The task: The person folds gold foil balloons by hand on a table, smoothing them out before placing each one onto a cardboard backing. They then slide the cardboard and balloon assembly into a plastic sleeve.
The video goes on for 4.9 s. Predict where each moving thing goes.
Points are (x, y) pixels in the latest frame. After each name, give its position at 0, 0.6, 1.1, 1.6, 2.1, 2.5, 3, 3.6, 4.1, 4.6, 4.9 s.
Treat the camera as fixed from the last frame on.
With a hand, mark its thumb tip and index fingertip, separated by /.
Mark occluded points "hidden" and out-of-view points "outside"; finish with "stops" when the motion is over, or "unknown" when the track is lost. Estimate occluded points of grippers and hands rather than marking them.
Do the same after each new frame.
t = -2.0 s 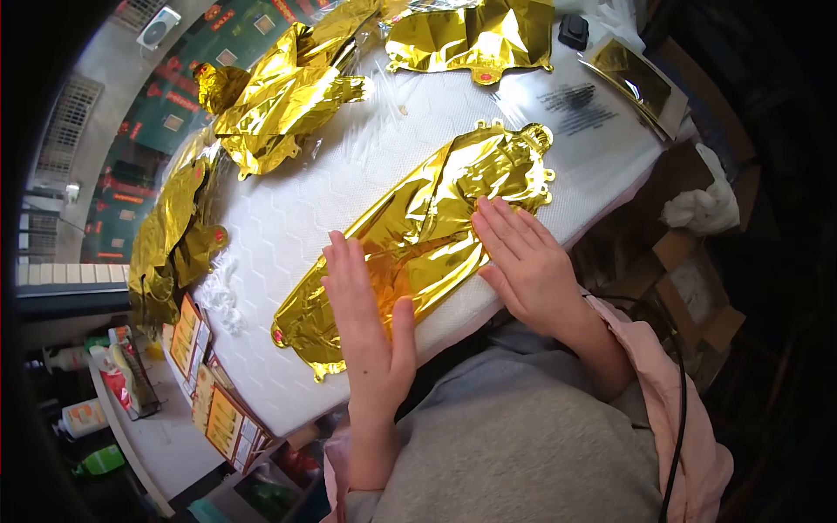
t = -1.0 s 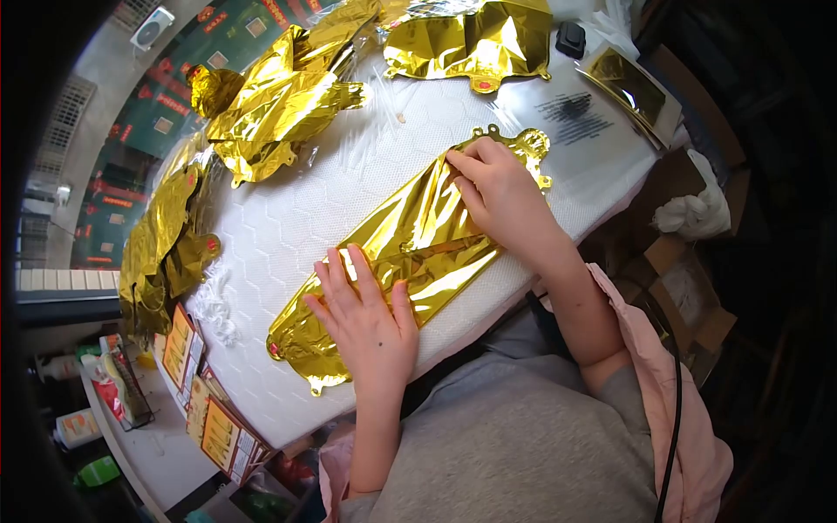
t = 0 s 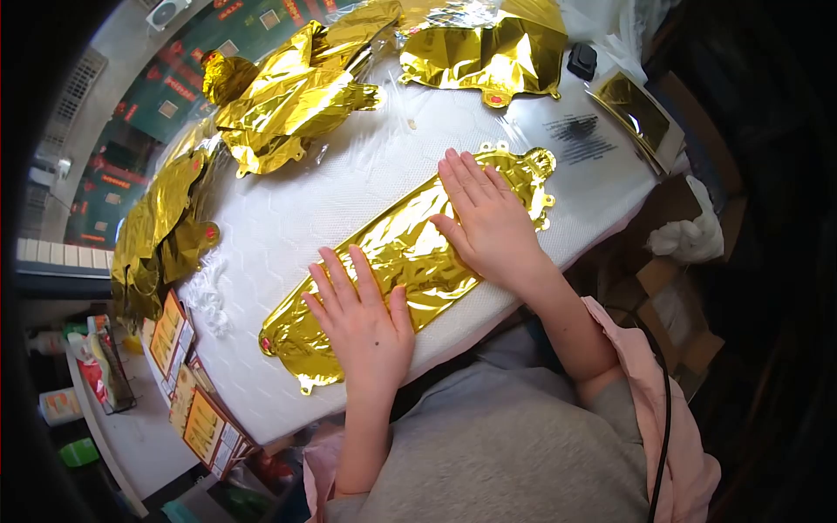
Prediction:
gold foil balloon: (411, 261) (360, 308) (342, 326) stops
FALL printed cardboard backing: (204, 421) (204, 421) (204, 421) (210, 429) (223, 451) (288, 389) (382, 294) (396, 282) stops
right hand: (433, 219)/(443, 164) (416, 254)/(419, 196) (419, 249)/(418, 196) (422, 254)/(417, 196) (401, 381)/(388, 337) (398, 395)/(370, 316) (477, 292)/(460, 255) (443, 307)/(421, 277) stops

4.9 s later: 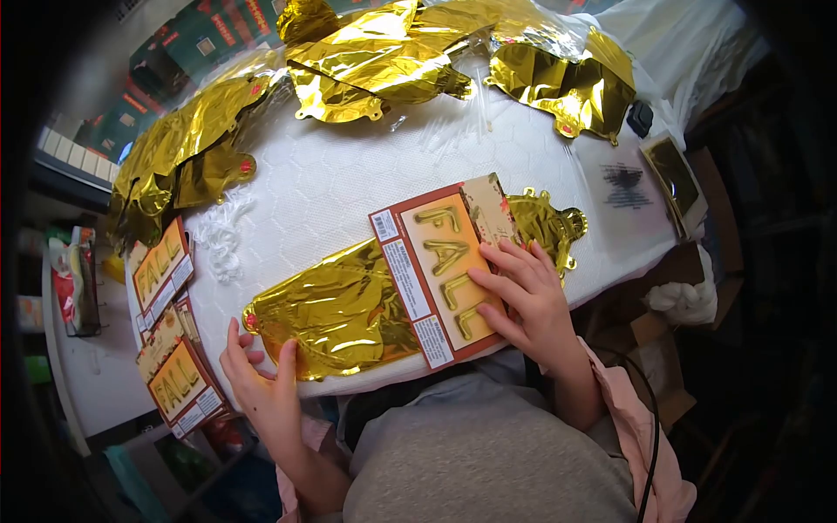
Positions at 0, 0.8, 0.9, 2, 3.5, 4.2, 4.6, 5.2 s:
gold foil balloon: (374, 301) (379, 310) (375, 278) (483, 252) (502, 263) (530, 253) (540, 246) (557, 239)
FALL printed cardboard backing: (452, 268) (460, 269) (459, 270) (460, 200) (662, 294) (426, 303) (463, 287) (480, 285)
left hand: (284, 345)/(232, 318) (296, 309)/(202, 246) (372, 270)/(270, 180) (438, 287)/(401, 230) (435, 283)/(411, 229) (345, 315)/(387, 275) (347, 270)/(399, 242) (379, 279)/(382, 250)

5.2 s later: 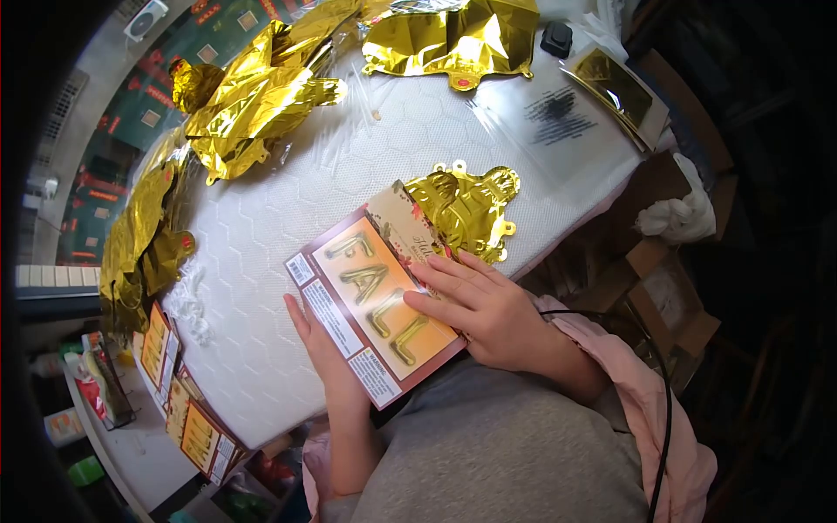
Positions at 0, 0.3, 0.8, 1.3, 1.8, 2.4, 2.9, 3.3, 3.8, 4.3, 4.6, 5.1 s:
gold foil balloon: (463, 212) (463, 212) (463, 212) (463, 212) (463, 190) (438, 221) (434, 218) (453, 219) stops
FALL printed cardboard backing: (379, 290) (387, 289) (388, 272) (385, 284) (403, 280) (388, 279) (388, 277) (385, 280) (381, 284) (379, 286) stops
left hand: (321, 301)/(323, 272) (277, 319)/(269, 270) (342, 325)/(288, 281) (328, 322)/(276, 268) (398, 297)/(382, 250) (383, 293)/(368, 243) (414, 285)/(380, 227) (424, 284)/(399, 226) (421, 283)/(397, 226) unknown
right hand: (451, 319)/(411, 294) (463, 320)/(418, 290) (467, 305)/(426, 264) (466, 314)/(416, 284) (455, 264)/(429, 219) (453, 229)/(438, 198) (454, 226)/(437, 198) (479, 209)/(483, 167) (485, 198)/(504, 177) (485, 195)/(496, 187) (485, 194)/(497, 188) (483, 188)/(501, 183)

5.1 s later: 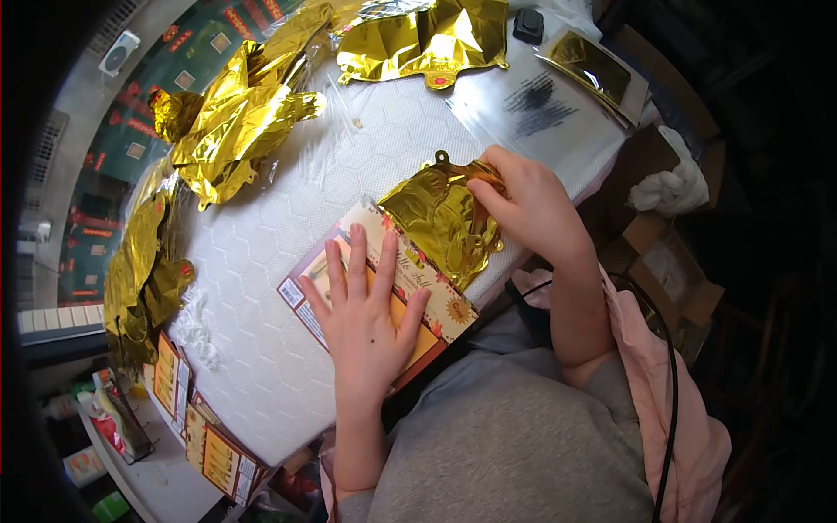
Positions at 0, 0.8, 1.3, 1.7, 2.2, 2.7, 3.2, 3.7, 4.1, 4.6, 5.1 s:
gold foil balloon: (442, 220) (439, 225) (437, 213) (434, 215) (370, 270) (387, 267) (385, 277) (372, 282) (369, 285) (368, 292) (353, 278)
FALL printed cardboard backing: (377, 295) hidden hidden hidden (363, 297) (372, 298) (373, 299) (377, 307) (369, 306) (338, 384) (291, 356)
right hand: (470, 183)/(488, 177) (459, 200)/(469, 178) (454, 225)/(469, 159) (453, 245)/(455, 231) (405, 313)/(398, 292) (419, 317)/(387, 251) (399, 259)/(372, 222) (390, 272)/(365, 223) stops

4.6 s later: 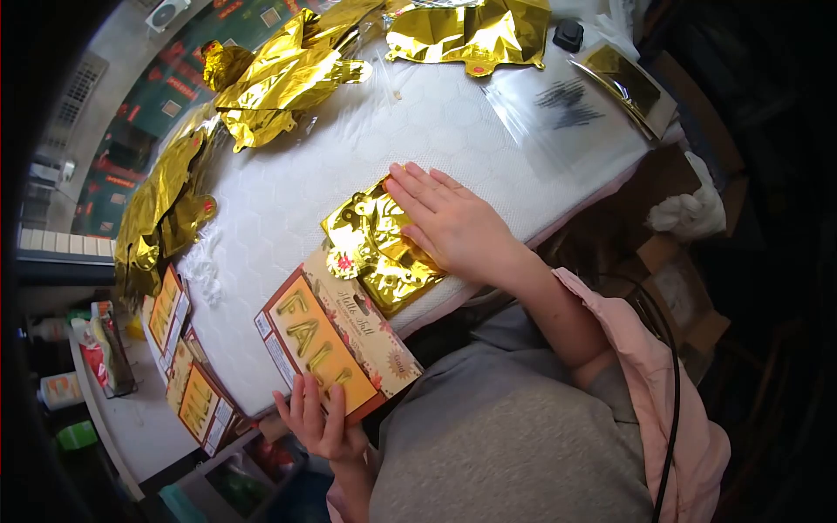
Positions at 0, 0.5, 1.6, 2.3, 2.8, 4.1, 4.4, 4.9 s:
gold foil balloon: (382, 248) (369, 231) (401, 248) (414, 304) (377, 291) (511, 180) (525, 182) (507, 184)
FALL printed cardboard backing: (333, 337) (293, 303) (293, 303) (293, 303) (293, 303) (285, 294) (335, 271) (335, 271)
left hand: (337, 405)/(337, 376) (442, 307)/(398, 239) (460, 309)/(438, 250) (345, 323)/(376, 282) (318, 307)/(336, 264) (253, 368)/(240, 336) (294, 311)/(250, 282) (219, 292)/(212, 294)
right hand: (404, 230)/(392, 183) (408, 230)/(393, 183) (408, 236)/(386, 205) (439, 234)/(422, 232) (416, 231)/(398, 223) (556, 138)/(540, 127) (570, 143)/(552, 130) (547, 145)/(530, 135)

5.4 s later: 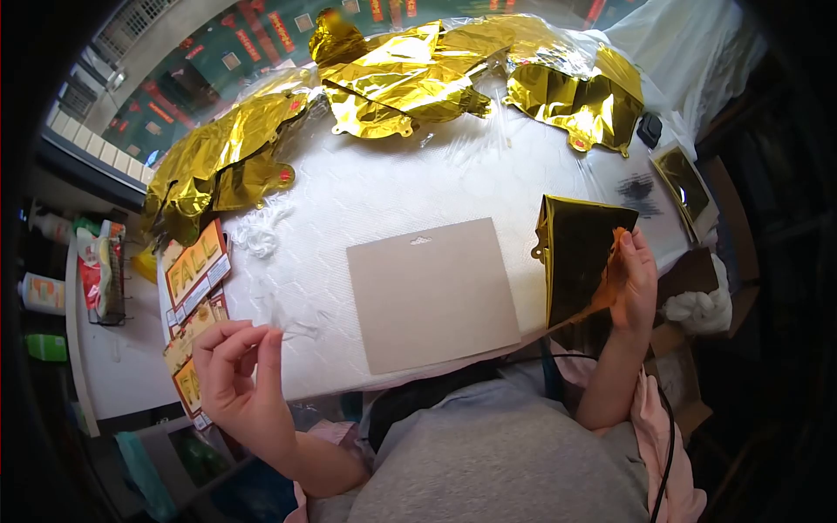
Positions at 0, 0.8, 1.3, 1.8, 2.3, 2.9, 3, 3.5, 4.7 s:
gold foil balloon: (581, 258) (575, 264) (565, 270) (507, 296) (442, 300) (436, 304) (437, 303) (434, 299) (442, 311)
small white ribbon bundle: (296, 323) (378, 304) (392, 311) (442, 312) hidden hidden hidden hidden hidden
left hand: (271, 329)/(258, 326) (285, 284)/(278, 274) (384, 314)/(386, 291) (383, 348)/(403, 324) (442, 329)/(414, 270) (449, 328)/(426, 273) (449, 329)/(426, 273) (439, 317)/(413, 263) (438, 340)/(419, 284)
right hand: (624, 236)/(614, 223) (620, 239)/(611, 229) (612, 240)/(602, 227) (560, 258)/(547, 243) (472, 279)/(486, 235) (456, 305)/(455, 253) (455, 306)/(454, 252) (449, 307)/(449, 250) (444, 305)/(427, 252)

